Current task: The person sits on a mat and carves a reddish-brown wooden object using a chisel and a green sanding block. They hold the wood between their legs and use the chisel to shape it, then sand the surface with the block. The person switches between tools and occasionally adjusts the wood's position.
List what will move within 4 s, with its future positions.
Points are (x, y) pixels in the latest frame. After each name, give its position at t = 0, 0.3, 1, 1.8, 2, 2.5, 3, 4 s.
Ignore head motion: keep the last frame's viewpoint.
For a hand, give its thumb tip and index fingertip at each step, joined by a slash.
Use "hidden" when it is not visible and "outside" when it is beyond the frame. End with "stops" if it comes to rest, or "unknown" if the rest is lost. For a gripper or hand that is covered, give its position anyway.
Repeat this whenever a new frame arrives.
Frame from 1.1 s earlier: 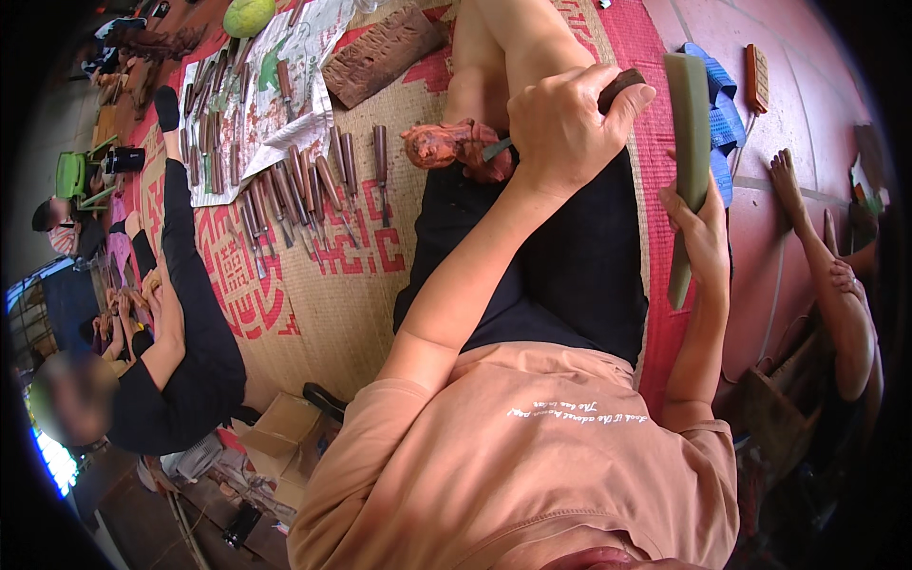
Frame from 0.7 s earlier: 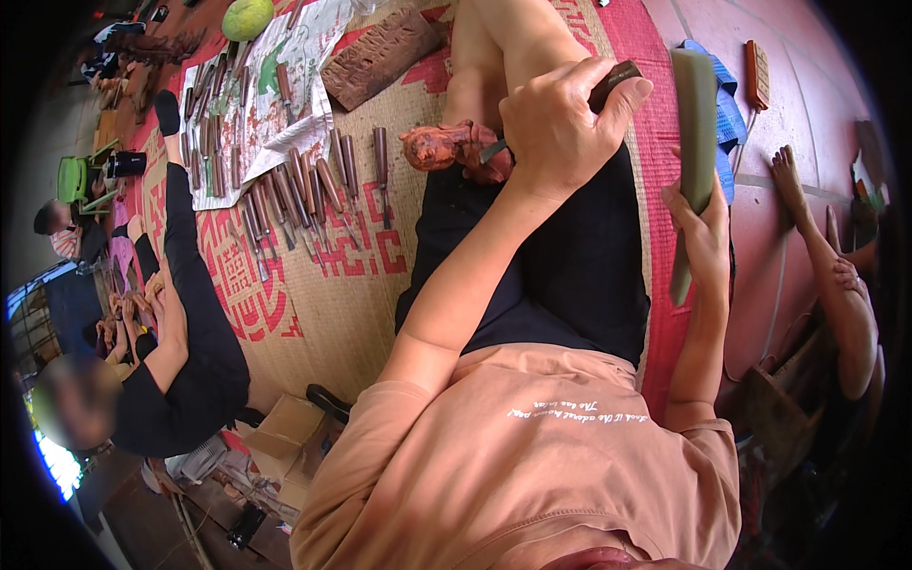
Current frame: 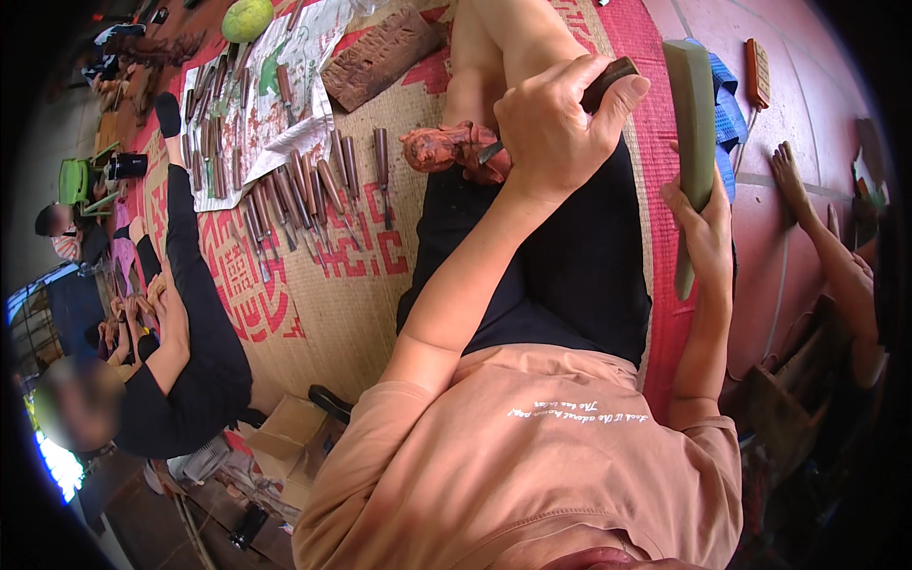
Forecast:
green block-shaped mallet: (694, 154) (678, 164) (682, 185) (656, 188) (655, 202) hidden hidden (657, 322)
chisel with thick brown handle: (570, 104) (562, 113) (587, 134) (567, 223) (468, 230) (449, 226) (407, 155) (293, 203)
left hand: (650, 86)/(611, 71) (647, 98)/(608, 76) (663, 137)/(632, 104) (632, 229)/(615, 161) (535, 220)/(488, 144) (506, 215)/(469, 162) (452, 146)/(439, 137) (301, 218)/(281, 196)
right hand: (659, 186)/(676, 148) (653, 195)/(667, 159) (649, 215)/(662, 177) (637, 215)/(649, 181) (634, 214)/(642, 190) (640, 257)/(648, 229) (602, 206)/(609, 173) (529, 238)/(526, 181)

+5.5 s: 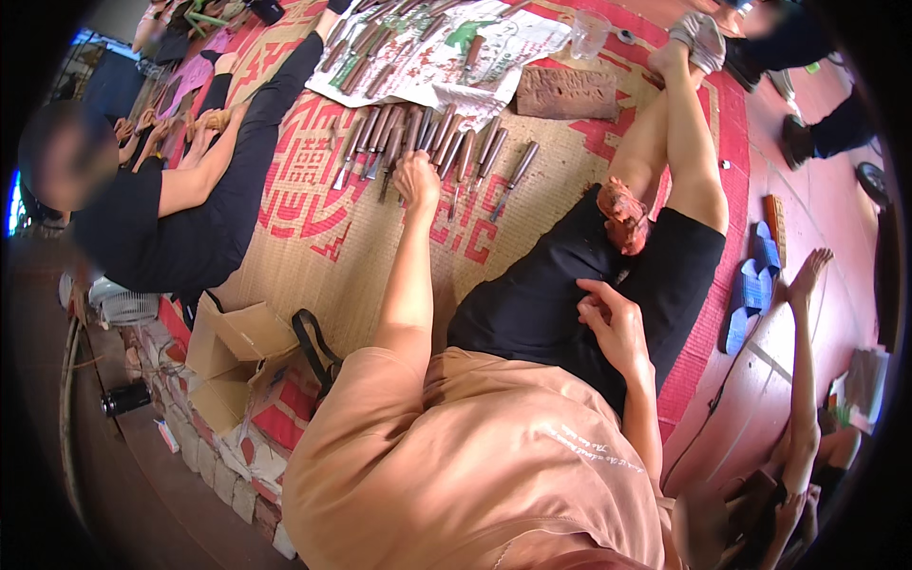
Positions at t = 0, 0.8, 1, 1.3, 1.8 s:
chisel with long dark handle: (516, 174) (510, 173) (557, 297) (634, 355) (693, 272)
reddish-brown wooden figurine: (623, 215) (623, 215) (623, 215) (623, 215) (643, 196)
left hand: (425, 164)/(424, 161) (506, 207)/(503, 208) (524, 271)/(526, 265) (603, 274)/(607, 216) (650, 209)/(635, 167)
right hand: (586, 310)/(583, 285) (557, 303)/(554, 270) (557, 325)/(553, 278) (615, 332)/(621, 308) (693, 245)/(690, 236)

